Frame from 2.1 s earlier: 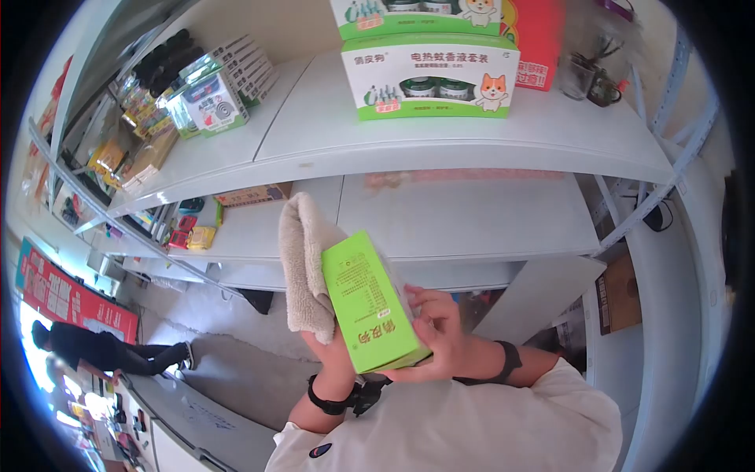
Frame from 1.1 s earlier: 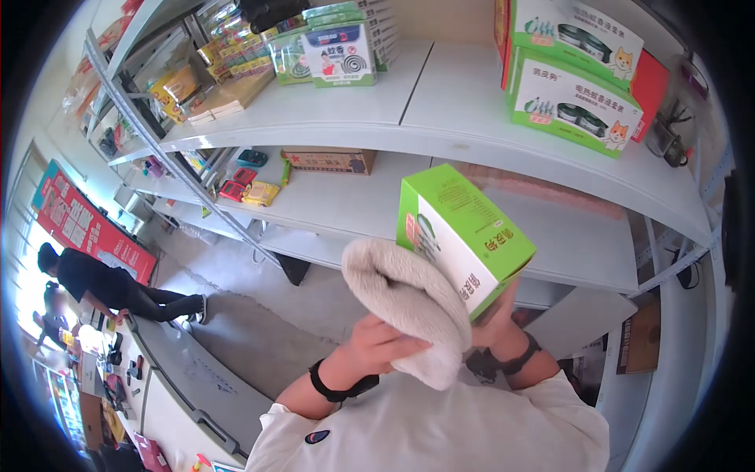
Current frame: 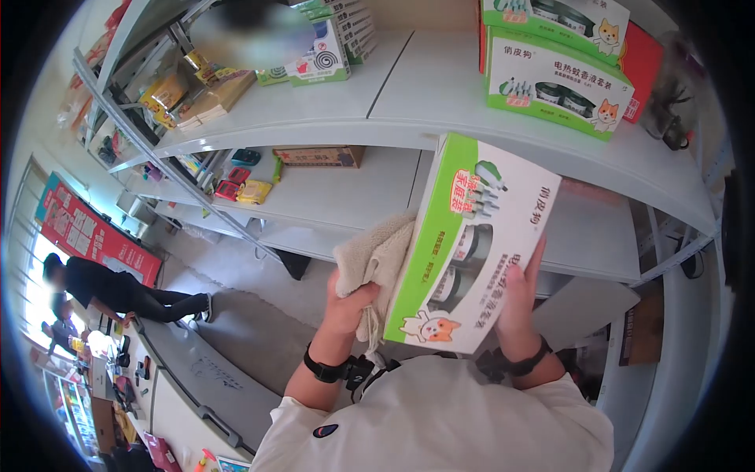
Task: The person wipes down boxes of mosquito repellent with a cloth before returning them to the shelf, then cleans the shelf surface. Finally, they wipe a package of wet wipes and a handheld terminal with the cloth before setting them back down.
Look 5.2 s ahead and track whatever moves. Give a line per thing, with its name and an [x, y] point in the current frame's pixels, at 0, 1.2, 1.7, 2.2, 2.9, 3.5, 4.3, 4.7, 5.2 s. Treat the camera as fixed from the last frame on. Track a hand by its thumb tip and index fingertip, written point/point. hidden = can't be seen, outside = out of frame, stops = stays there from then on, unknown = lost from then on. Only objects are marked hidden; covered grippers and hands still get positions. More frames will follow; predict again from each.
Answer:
beige folded cloth: [375, 262] [310, 295] [290, 259] [361, 311] [441, 298] [357, 257] [345, 274] [330, 270] [392, 296]
green and white mosquito repellent box: [472, 244] [328, 278] [342, 273] [385, 257] [519, 232] [462, 268] [440, 251] [396, 267] [471, 236]
left hand: [380, 287]/[380, 251] [324, 318]/[315, 287] [316, 302]/[296, 270] [388, 304]/[384, 273] [437, 339]/[444, 313] [360, 292]/[368, 264] [338, 293]/[339, 260] [347, 283]/[344, 250] [383, 323]/[390, 295]
right hand: [511, 261]/[526, 218] [339, 328]/[353, 232] [357, 341]/[361, 267] [412, 341]/[420, 245] [513, 302]/[550, 206] [403, 323]/[441, 254] [442, 325]/[441, 254] [449, 291]/[426, 267] [503, 254]/[479, 243]

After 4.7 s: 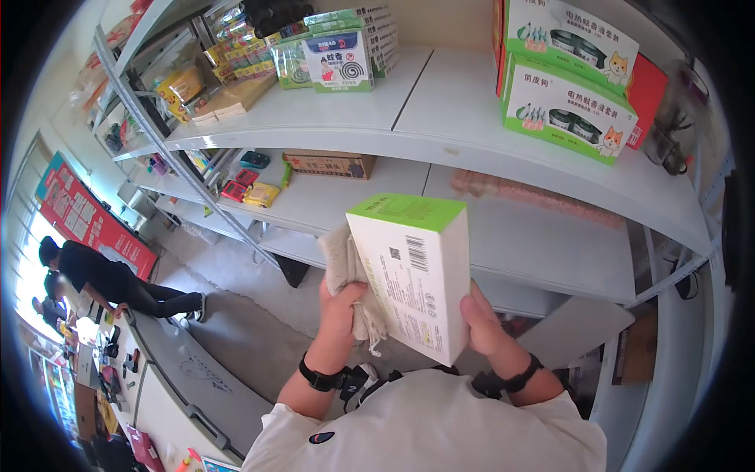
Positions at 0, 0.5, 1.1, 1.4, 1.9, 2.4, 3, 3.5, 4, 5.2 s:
beige folded cloth: [347, 274] [405, 302] [304, 255] [288, 265] [274, 278] [281, 248] [296, 243] [291, 241] [284, 230] [325, 248]
green and white mosquito repellent box: [413, 274] [482, 247] [373, 269] [274, 239] [220, 224] [381, 67] [413, 57] [423, 52] [433, 44] [387, 20]
green and white mosquito repellent box: [569, 111] [569, 111] [569, 111] [569, 111] [569, 111] [569, 111] [569, 111] [569, 111] [569, 111] [554, 109]
left hand: [364, 287]/[361, 255] [394, 328]/[404, 301] [305, 278]/[300, 251] [292, 279]/[290, 251] [279, 284]/[283, 263] [272, 266]/[276, 241] [282, 258]/[287, 233] [277, 254]/[281, 232] [273, 246]/[273, 224] [310, 255]/[318, 233]
right hand: [463, 298]/[441, 275] [511, 267]/[489, 256] [428, 276]/[412, 274] [308, 309]/[331, 269] [308, 291]/[284, 215] [433, 102]/[394, 47] [451, 69]/[423, 46] [449, 65]/[435, 48] [452, 56]/[449, 50] [578, 125]/[567, 71]

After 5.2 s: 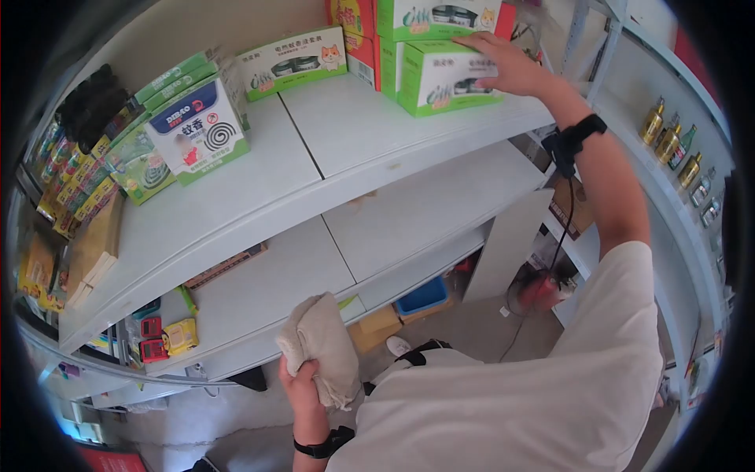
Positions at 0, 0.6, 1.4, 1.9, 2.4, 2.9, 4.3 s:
beige folded cloth: [321, 345] [303, 361] [286, 375] [279, 374] [287, 366] [299, 365] [284, 377]
green and white mosquito repellent box: [452, 79] [363, 103] [306, 78] [294, 68] [288, 68] [286, 68] hidden
green and white mosquito repellent box: [441, 15] [441, 15] [441, 15] [441, 15] [441, 15] [441, 15] [311, 77]
left hand: [315, 363]/[300, 336] [302, 384]/[284, 356] [289, 394]/[266, 371] [285, 395]/[260, 375] [291, 385]/[268, 366] [299, 384]/[275, 364] [289, 393]/[269, 374]
right hand: [481, 84]/[458, 41] [386, 84]/[347, 49] [310, 70]/[302, 50] [300, 62]/[285, 45] [293, 61]/[281, 47] [284, 66]/[267, 48] [314, 77]/[277, 45]

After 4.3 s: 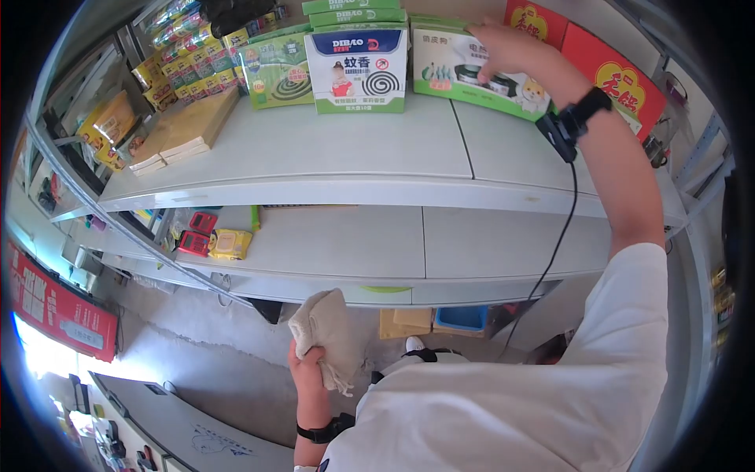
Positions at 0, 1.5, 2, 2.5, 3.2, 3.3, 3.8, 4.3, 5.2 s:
beige folded cloth: [324, 334] [288, 314] [271, 353] [472, 311] [610, 175] [625, 180] [665, 199] [663, 195] [287, 165]
green and white mosquito repellent box: [625, 122] [479, 84] stops
left hand: [321, 351]/[311, 325] [270, 361]/[259, 334] [267, 399]/[245, 368] [413, 340]/[396, 295] [573, 215]/[576, 182] [576, 205]/[569, 175] [564, 201]/[551, 173] [554, 204]/[556, 177] [215, 343]/[190, 316]
right hand: [490, 77]/[465, 29] [487, 74]/[477, 40] [434, 133]/[407, 66] [503, 351]/[528, 267] [600, 217]/[610, 176] [617, 217]/[626, 178] [677, 221]/[682, 203] [676, 215]/[679, 203] [292, 192]/[303, 172]

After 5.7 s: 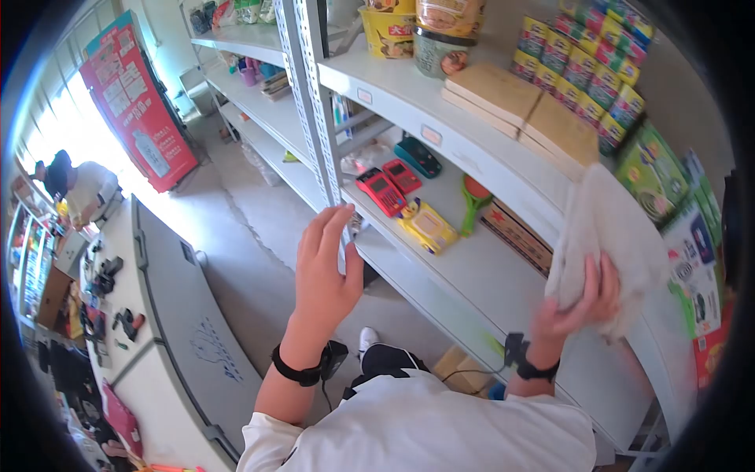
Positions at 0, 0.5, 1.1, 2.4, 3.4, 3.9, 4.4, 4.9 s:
beige folded cloth: [608, 248] [588, 212] [545, 162] [610, 259] [636, 270] [668, 350] hidden hidden
left hand: [346, 248]/[350, 209] [358, 66]/[362, 48] [346, 85]/[359, 65] [346, 77]/[353, 62] [542, 212]/[560, 199] [588, 227]/[576, 206] [652, 339]/[656, 316] [657, 330]/[653, 318]
right hand: [556, 290]/[587, 259] [554, 244]/[590, 242] [491, 181]/[540, 184] [565, 285]/[607, 272] [598, 292]/[626, 275] [641, 379]/[662, 358] unknown

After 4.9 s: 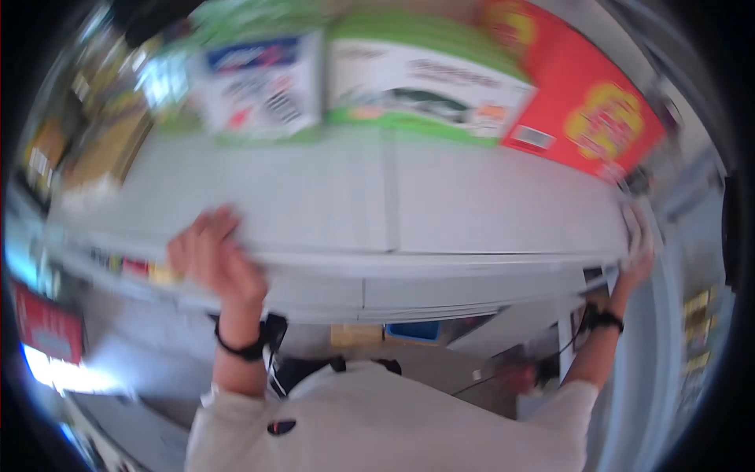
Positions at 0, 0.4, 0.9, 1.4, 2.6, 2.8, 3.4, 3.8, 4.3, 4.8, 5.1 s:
beige folded cloth: [637, 230] [519, 223] [165, 218] [140, 225] [60, 327] [52, 325] [25, 226] [27, 222] [20, 225] [23, 221] [34, 216]
left hand: [232, 237]/[233, 221] [241, 256]/[233, 222] [112, 245]/[109, 237] [108, 250]/[105, 235] [65, 354]/[53, 330] [56, 349]/[52, 332] [34, 300]/[32, 291] [25, 259]/[23, 252] [22, 230]/[22, 222] stops
right hand: [637, 226]/[634, 204] [527, 261]/[551, 239] [140, 255]/[177, 218] [125, 258]/[150, 227] [60, 309]/[61, 302] [49, 306]/[51, 301] [25, 226]/[26, 221] [25, 218]/[26, 208] [22, 228]/[21, 221] [24, 229]/[23, 221] [27, 222]/[31, 217]

